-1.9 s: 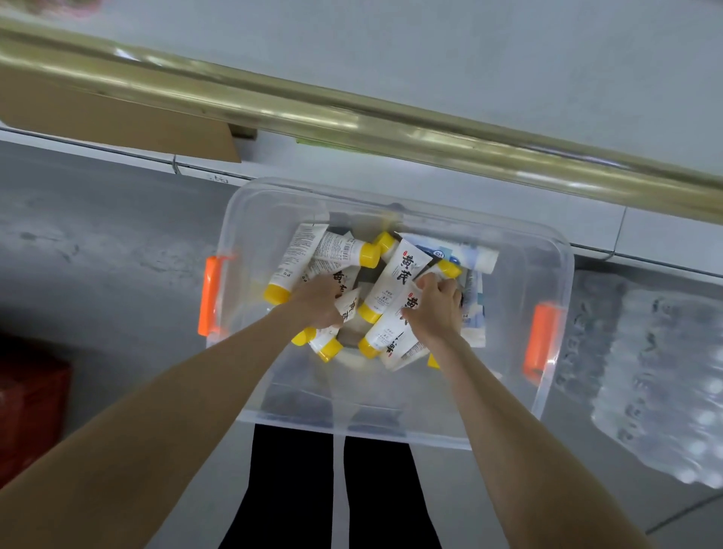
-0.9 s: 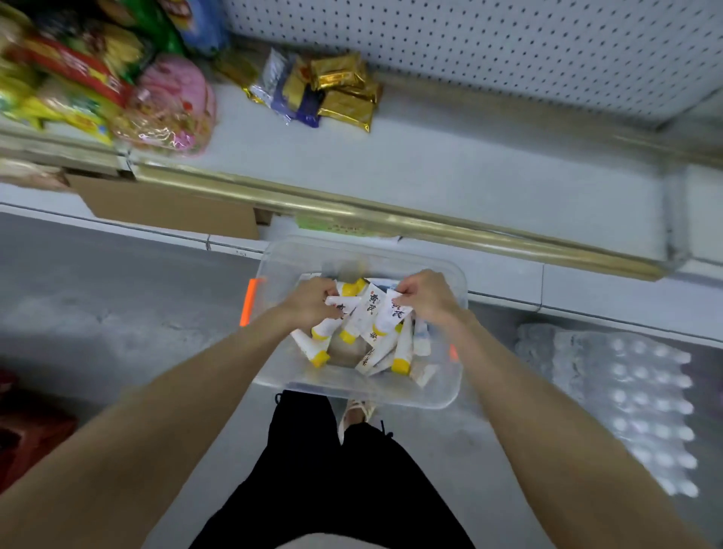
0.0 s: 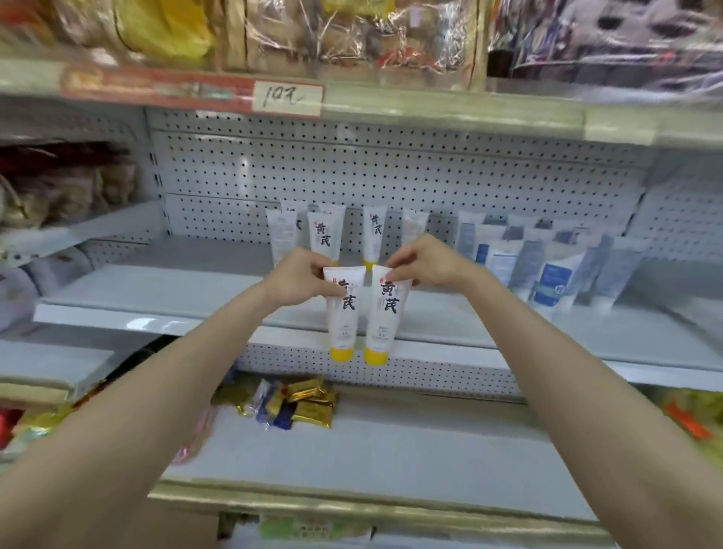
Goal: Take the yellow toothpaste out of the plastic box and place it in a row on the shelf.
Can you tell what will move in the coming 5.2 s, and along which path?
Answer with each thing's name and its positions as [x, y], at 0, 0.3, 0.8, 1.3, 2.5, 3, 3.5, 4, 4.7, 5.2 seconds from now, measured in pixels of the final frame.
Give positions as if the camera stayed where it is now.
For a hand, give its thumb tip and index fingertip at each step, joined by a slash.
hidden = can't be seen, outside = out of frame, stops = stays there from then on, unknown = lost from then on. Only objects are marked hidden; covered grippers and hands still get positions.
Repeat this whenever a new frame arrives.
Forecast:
white tube with yellow cap: [343, 314] [347, 267] [374, 263] [374, 265] [375, 245] stops
white tube with yellow cap: [385, 314] [399, 269] [414, 266] [415, 263] [412, 250] stops
left hand: [343, 294]/[333, 289] [346, 238]/[338, 234] [375, 230]/[357, 224] [375, 228]/[367, 228] [375, 257]/[367, 242] [331, 394]/[320, 378] outside/[290, 538] outside outside outside
right hand: [388, 277]/[383, 271] [398, 229]/[395, 220] [413, 226]/[407, 223] [414, 223]/[409, 220] [406, 247]/[406, 240] [364, 393]/[365, 380] outside/[343, 539] outside outside outside

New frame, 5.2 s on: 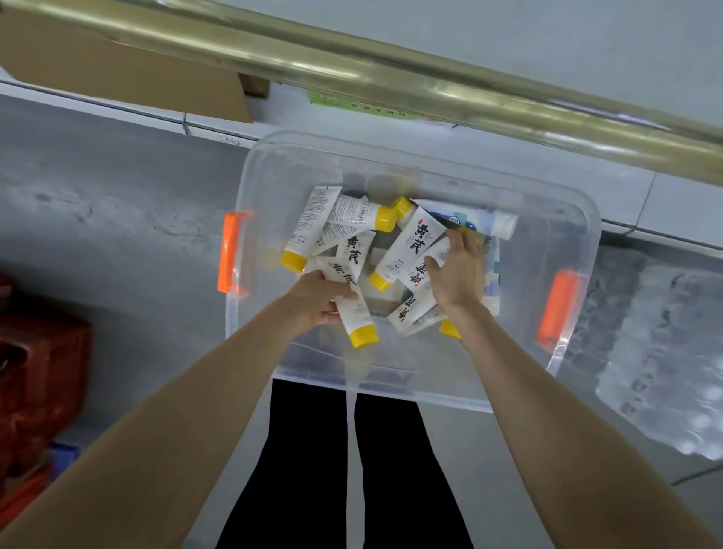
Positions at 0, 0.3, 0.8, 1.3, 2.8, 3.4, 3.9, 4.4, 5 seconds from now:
white tube with yellow cap: [348, 301] [346, 272] [332, 276] [276, 99] hidden hidden hidden hidden hidden
white tube with yellow cap: [407, 248] [397, 253] [391, 277] [665, 57] hidden hidden hidden hidden hidden
left hand: [355, 294]/[350, 282] [355, 248]/[353, 244] [339, 269]/[328, 257] unknown
right hand: [430, 253]/[449, 227] [406, 246]/[430, 223] [400, 274]/[410, 270] unknown

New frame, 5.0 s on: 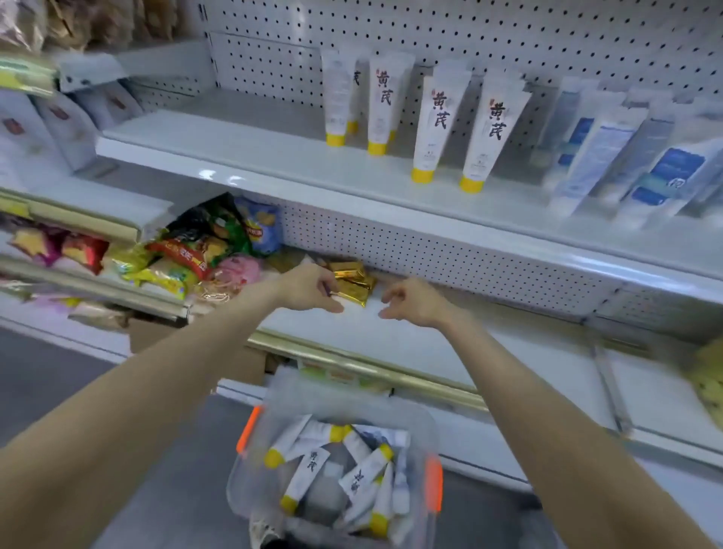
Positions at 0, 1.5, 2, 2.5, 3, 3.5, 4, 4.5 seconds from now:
white tube with yellow cap: [287, 440] [295, 431] [301, 462] [303, 450] [305, 352] [306, 215] [295, 94] [306, 96]
white tube with yellow cap: [323, 431] [322, 430] [328, 457] [342, 449] [354, 352] [377, 207] [359, 105] [360, 108]
left hand: [344, 307]/[337, 293] [299, 445]/[290, 430] [308, 466]/[294, 453] [315, 456]/[304, 439] [310, 354]/[308, 340] [314, 217]/[314, 183] [303, 95]/[308, 69] [313, 95]/[318, 80]
right hand: [380, 315]/[383, 304] [323, 437]/[335, 428] [324, 474]/[332, 466] [336, 449]/[346, 449] [350, 347]/[354, 348] [363, 212]/[373, 187] [352, 96]/[362, 77] [361, 101]/[369, 89]

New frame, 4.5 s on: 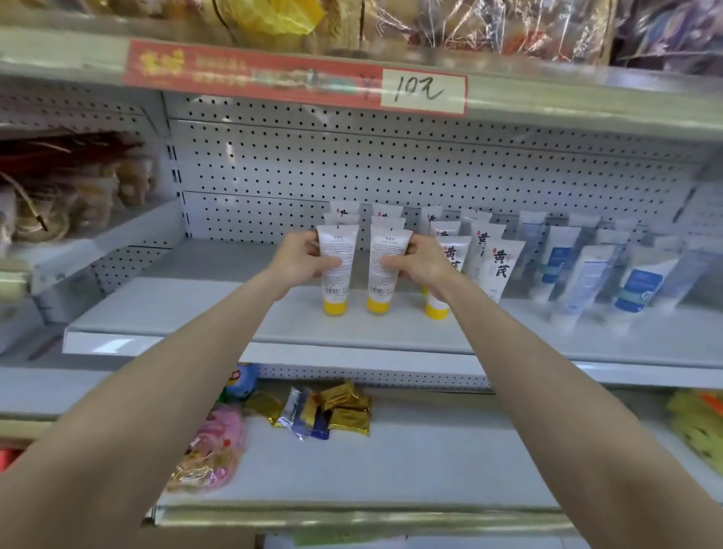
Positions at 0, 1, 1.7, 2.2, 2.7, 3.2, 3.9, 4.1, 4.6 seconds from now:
left hand: [337, 264]/[336, 247] [346, 243]/[333, 214] [429, 320]/[408, 274] [443, 482]/[409, 438] outside outside outside outside outside
right hand: [384, 263]/[384, 249] [389, 236]/[396, 216] [464, 296]/[459, 272] [459, 463]/[450, 435] outside outside outside outside outside

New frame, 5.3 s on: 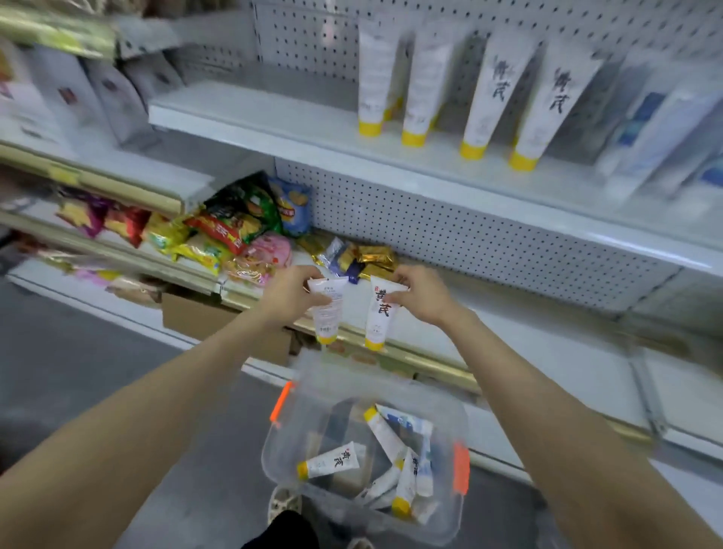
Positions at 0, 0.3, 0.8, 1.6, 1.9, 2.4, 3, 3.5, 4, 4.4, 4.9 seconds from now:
white tube with yellow cap: [327, 309] [321, 244] [297, 101] [294, 37] [316, 34] [332, 52] [331, 49] [323, 7] hidden hidden hidden
white tube with yellow cap: [382, 314] [389, 250] [366, 124] [311, 42] [326, 37] [334, 52] [329, 59] stops
left hand: [329, 299]/[322, 289] [323, 222]/[311, 219] [299, 64]/[287, 59] outside outside [341, 17]/[340, 16] [334, 21]/[337, 13] outside outside [387, 187]/[384, 159] [363, 360]/[360, 348]
right hand: [384, 298]/[389, 289] [393, 222]/[396, 220] [372, 83]/[378, 83] [312, 2]/outside outside [339, 15]/[342, 13] [333, 21]/[335, 19] outside [398, 7]/[405, 6] [422, 196]/[429, 187] [401, 363]/[406, 357]

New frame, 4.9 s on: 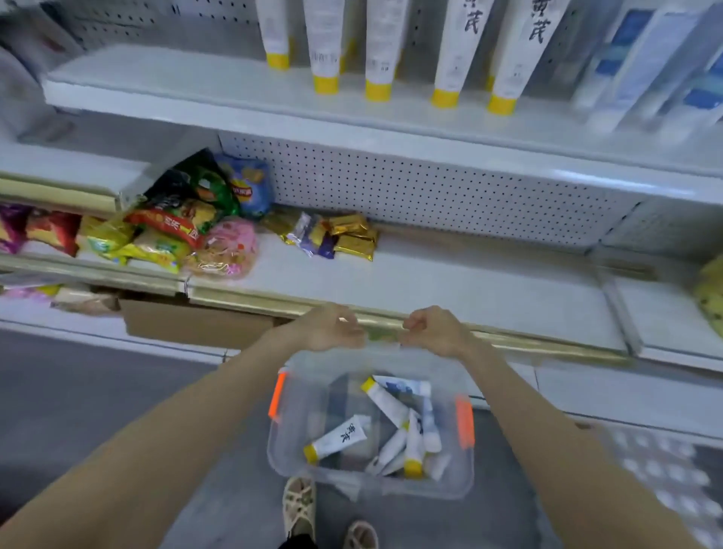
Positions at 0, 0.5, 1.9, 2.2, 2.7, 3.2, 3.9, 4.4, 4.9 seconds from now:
white tube with yellow cap: [336, 439] [336, 439] [330, 425] [335, 405] [345, 306] [371, 147] outside outside outside
white tube with yellow cap: [386, 403] [386, 403] [370, 401] [383, 408] [412, 313] [468, 149] [338, 12] [284, 15] [288, 11]
left hand: [360, 344]/[354, 331] [342, 415]/[336, 401] [335, 425]/[334, 416] [337, 404]/[333, 397] [353, 295]/[347, 287] [384, 120]/[370, 103] outside outside outside
right hand: [399, 340]/[403, 332] [389, 408]/[397, 402] [388, 407]/[388, 399] [389, 401]/[386, 398] [429, 290]/[425, 288] [494, 89]/[487, 69] outside outside outside

